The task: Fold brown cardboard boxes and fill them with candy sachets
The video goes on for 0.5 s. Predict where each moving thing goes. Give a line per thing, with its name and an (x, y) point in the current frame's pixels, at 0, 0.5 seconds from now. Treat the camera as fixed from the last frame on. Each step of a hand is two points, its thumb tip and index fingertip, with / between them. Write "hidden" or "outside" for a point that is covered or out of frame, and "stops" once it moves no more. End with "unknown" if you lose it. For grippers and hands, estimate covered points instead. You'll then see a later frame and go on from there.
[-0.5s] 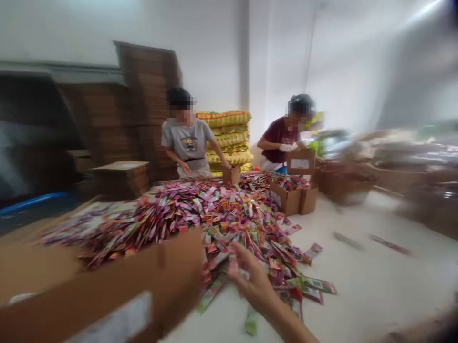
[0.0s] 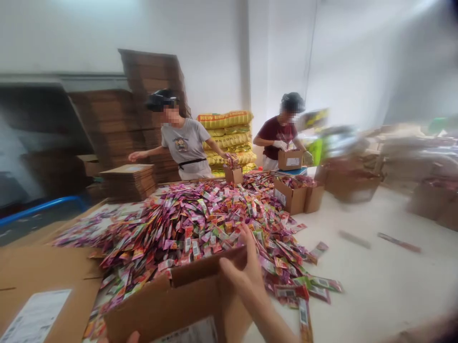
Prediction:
brown cardboard box with white label: (182, 305) (207, 330)
right hand: (225, 259)/(245, 227) (238, 277)/(233, 295)

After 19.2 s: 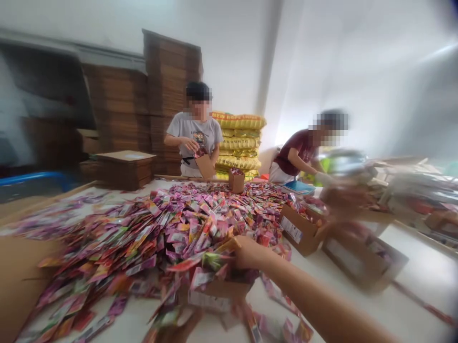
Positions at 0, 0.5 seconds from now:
bunch of colorful candy sachets: (213, 259) (234, 256)
right hand: (232, 262)/(228, 258) (245, 256)/(234, 239)

